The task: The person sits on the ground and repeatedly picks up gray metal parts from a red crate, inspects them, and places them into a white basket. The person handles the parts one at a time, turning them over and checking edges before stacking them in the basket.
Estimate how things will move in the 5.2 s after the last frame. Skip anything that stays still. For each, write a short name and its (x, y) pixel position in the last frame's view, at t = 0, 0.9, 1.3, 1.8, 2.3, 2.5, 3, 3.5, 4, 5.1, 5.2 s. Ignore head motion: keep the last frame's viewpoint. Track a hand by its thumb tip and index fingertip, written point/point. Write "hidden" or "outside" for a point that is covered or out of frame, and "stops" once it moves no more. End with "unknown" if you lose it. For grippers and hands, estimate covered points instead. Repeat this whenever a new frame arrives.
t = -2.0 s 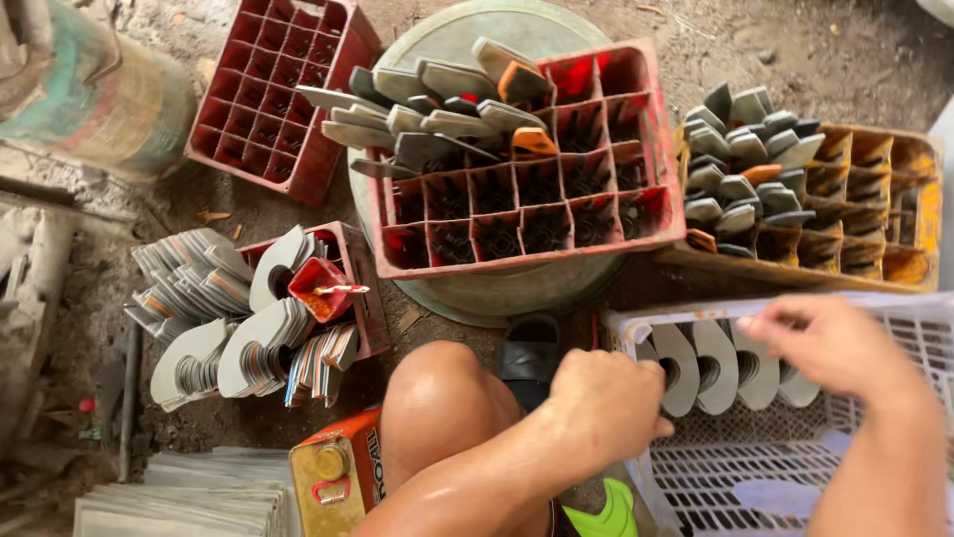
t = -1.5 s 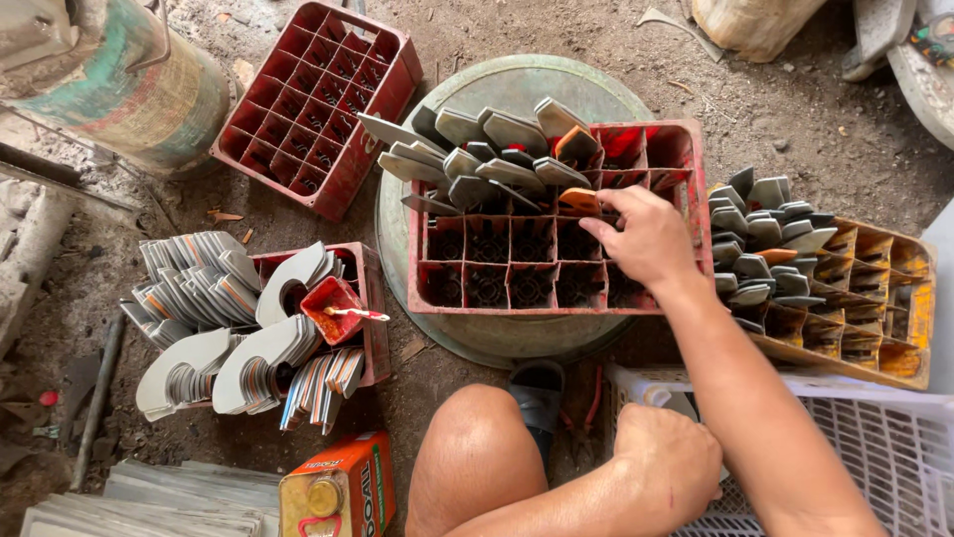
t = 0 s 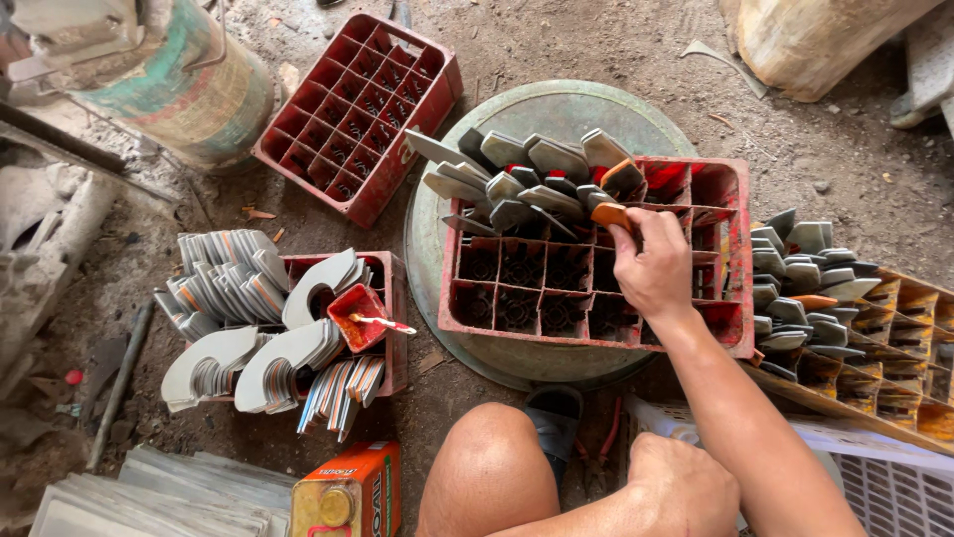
orange and gray curved plate: (611, 218) (551, 232) (877, 260) outside outside outside outside outside outside outside outside
left hand: (713, 528)/(693, 513) (722, 535)/(696, 507) (710, 404)/(699, 382) outside outside outside outside outside outside outside outside
right hand: (615, 227)/(628, 211) (566, 241)/(539, 222) (906, 227)/(905, 176) outside outside outside outside outside outside outside outside

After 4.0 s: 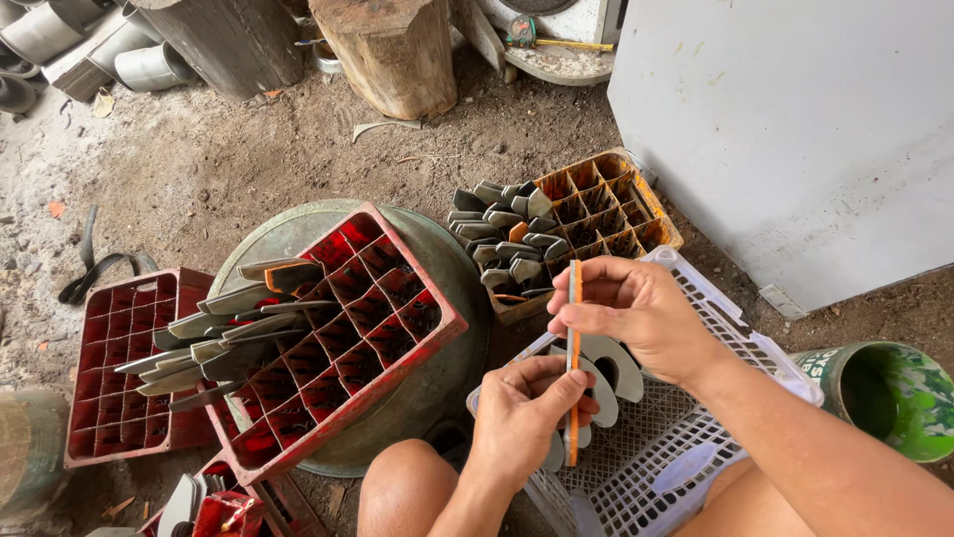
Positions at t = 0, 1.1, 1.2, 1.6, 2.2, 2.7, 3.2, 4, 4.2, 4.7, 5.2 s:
orange and gray curved plate: (574, 361) (575, 344) (586, 345) (614, 361) (603, 335) (600, 359) (607, 366) (601, 364) (505, 345) (386, 339) (414, 335)
gray curved plate: (297, 307) (297, 307) (297, 307) (297, 307) (297, 307) (297, 307) (297, 307) (297, 307) (297, 307) (282, 286) (502, 200)
left hand: (581, 374)/(588, 376) (584, 377)/(595, 366) (592, 383)/(601, 372) (577, 342)/(611, 398) (554, 329)/(602, 369) (538, 331)/(596, 394) (583, 336)/(608, 394) (597, 389)/(589, 355) (506, 362)/(499, 325) (385, 347)/(384, 309) (412, 348)/(412, 314)
right hand: (569, 312)/(557, 285) (566, 350)/(558, 250) (599, 349)/(574, 245) (660, 226)/(632, 314) (659, 210)/(600, 273) (617, 222)/(582, 296) (662, 211)/(620, 296) (597, 207)/(594, 285) (440, 257)/(444, 262) (298, 273)/(295, 266) (497, 203)/(501, 165)

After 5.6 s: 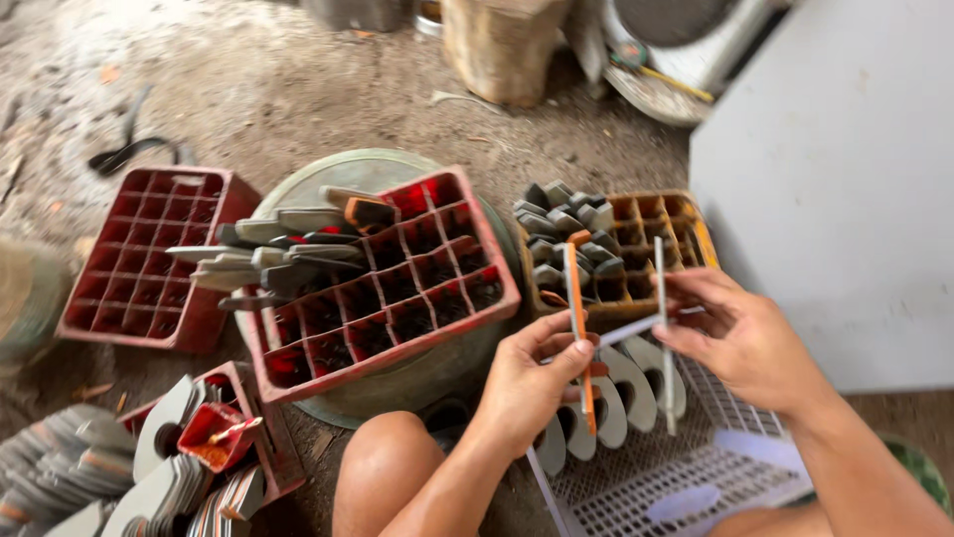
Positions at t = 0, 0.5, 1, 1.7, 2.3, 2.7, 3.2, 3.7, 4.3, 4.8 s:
orange and gray curved plate: (578, 336) (624, 362) (640, 370) (638, 373) (643, 389) (640, 392) (652, 380) (660, 360) (657, 366) (690, 381)
gray curved plate: (663, 336) (659, 370) (643, 373) (643, 376) (646, 392) (643, 395) (655, 383) (663, 362) (660, 368) (697, 384)
left hand: (586, 343)/(587, 315) (638, 367)/(638, 343) (645, 377)/(643, 349) (646, 384)/(642, 351) (648, 388)/(643, 368) (645, 391)/(639, 384) (661, 410)/(656, 408) (657, 402)/(655, 393) (668, 408)/(661, 396) (680, 416)/(663, 408)
right hand: (660, 331)/(656, 281) (666, 373)/(672, 277) (659, 376)/(662, 280) (652, 379)/(661, 281) (654, 381)/(647, 288) (645, 392)/(644, 288) (655, 374)/(668, 278) (692, 391)/(690, 251) (664, 332)/(648, 313) (774, 237)/(737, 312)

